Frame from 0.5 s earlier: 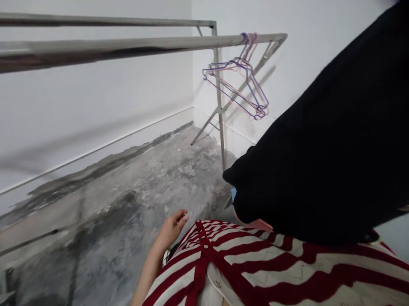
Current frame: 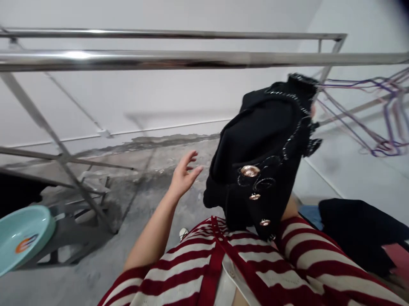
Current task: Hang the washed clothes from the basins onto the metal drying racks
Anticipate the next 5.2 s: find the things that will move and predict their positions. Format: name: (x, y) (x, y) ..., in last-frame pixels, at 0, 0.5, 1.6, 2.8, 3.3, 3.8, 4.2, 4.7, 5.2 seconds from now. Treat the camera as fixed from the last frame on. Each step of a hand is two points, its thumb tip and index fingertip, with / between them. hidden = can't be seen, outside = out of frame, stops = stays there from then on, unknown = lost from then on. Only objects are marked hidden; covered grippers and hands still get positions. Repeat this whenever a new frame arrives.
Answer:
black beaded cardigan: hidden (173, 184) (179, 186) (190, 177) (185, 187) (202, 188) (199, 187) (197, 190) (195, 190)
purple wire hanger: (367, 110) (367, 110) (367, 110) (367, 110) (367, 110) (367, 110) (367, 110) (358, 100) (313, 130)
left hand: (201, 168)/(196, 151) (147, 164)/(154, 157) (172, 172)/(168, 178) (160, 163)/(163, 160) (164, 180)/(166, 172) (188, 183)/(192, 176) (187, 184)/(189, 176) (184, 183)/(184, 176) (178, 172)/(178, 164)

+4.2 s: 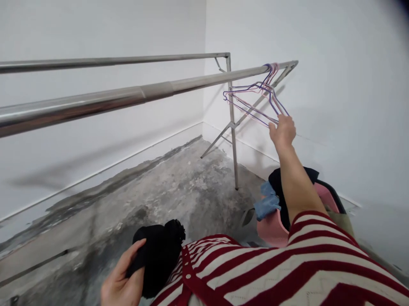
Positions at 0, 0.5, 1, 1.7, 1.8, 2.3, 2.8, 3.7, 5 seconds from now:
black beaded cardigan: (158, 253) (157, 259) (156, 257) (125, 238) (125, 237) (133, 247) (148, 248) (147, 241) (120, 276)
purple wire hanger: (257, 102) (254, 102) (239, 133) (189, 240) (196, 240) (183, 217) (171, 228) (186, 212) hidden
left hand: (140, 260)/(141, 243) (134, 264)/(134, 247) (120, 250)/(119, 236) (101, 213)/(105, 206) (103, 212)/(104, 209) (106, 212)/(111, 207) (136, 228)/(138, 221) (147, 222)/(142, 220) unknown
right hand: (271, 124)/(278, 117) (273, 119)/(274, 120) (243, 157)/(245, 155) (196, 236)/(191, 234) (199, 238)/(195, 236) (191, 206)/(191, 207) (174, 215)/(174, 218) (192, 200)/(190, 198) (175, 198)/(169, 193)

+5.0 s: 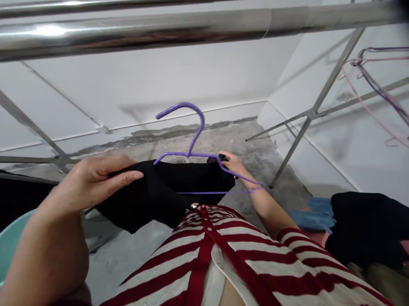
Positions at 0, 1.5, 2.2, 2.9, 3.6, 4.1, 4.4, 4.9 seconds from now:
black beaded cardigan: (169, 192) (171, 188) (159, 200) (151, 249) outside outside outside outside
purple wire hanger: hidden (182, 163) (165, 184) (148, 222) outside outside outside outside
right hand: (219, 161)/(216, 155) (215, 163)/(219, 164) (203, 183)/(202, 180) (168, 240)/(170, 238) outside outside outside (80, 233)/(91, 222)

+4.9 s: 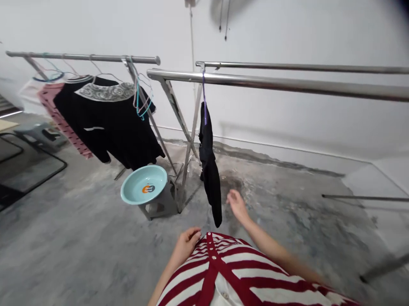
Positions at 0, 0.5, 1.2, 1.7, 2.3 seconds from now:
left hand: (202, 232)/(202, 232) (244, 247)/(244, 246) outside outside/(375, 299) (384, 267)/(362, 262)
right hand: (230, 195)/(229, 192) (253, 242)/(249, 238) outside unknown

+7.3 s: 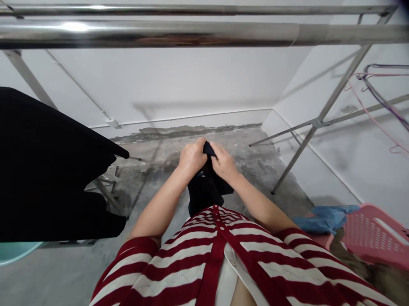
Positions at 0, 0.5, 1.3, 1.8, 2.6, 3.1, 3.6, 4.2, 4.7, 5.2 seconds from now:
navy blue jacket: (206, 183) (239, 165) (227, 186) (238, 185) (228, 194) (220, 198) (211, 183) (214, 168) (207, 183) (222, 169)
pink wire hanger: (382, 110) (382, 110) (382, 110) (382, 110) outside outside (300, 173) (247, 184) (251, 192) (240, 176)
left hand: (203, 151)/(206, 140) (213, 174)/(207, 162) (204, 159)/(209, 152) (220, 170)/(229, 154) (203, 180)/(207, 158) (195, 184)/(200, 166) (198, 148)/(194, 141) (210, 145)/(212, 139) (208, 147)/(200, 150) (208, 167)/(210, 160)
right hand: (213, 157)/(208, 141) (263, 142)/(256, 127) (264, 183)/(260, 181) outside outside outside (305, 163)/(304, 160) (252, 175)/(244, 174) (257, 181)/(250, 182) (245, 165)/(239, 165)

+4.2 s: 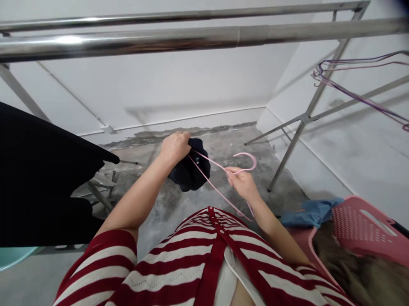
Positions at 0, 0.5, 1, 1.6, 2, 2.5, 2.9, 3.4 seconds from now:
navy blue jacket: (190, 167) (186, 182) (199, 167) (209, 171) (197, 173) (184, 174) (183, 164) (191, 169)
pink wire hanger: (220, 180) (224, 188) (215, 173) (234, 175) (233, 151) (204, 162) (185, 141) (198, 153)
left hand: (185, 144)/(188, 139) (185, 147)/(179, 150) (184, 166)/(188, 159) (207, 164)/(202, 158) (202, 145)/(192, 146) (165, 161)/(156, 159) (157, 151)/(154, 145) (162, 158)/(164, 154)
right hand: (225, 171)/(221, 171) (231, 178)/(226, 178) (220, 162)/(216, 163) (236, 166)/(231, 167) (260, 172)/(258, 173) (227, 158)/(224, 158) (229, 145)/(227, 143) (232, 157)/(230, 145)

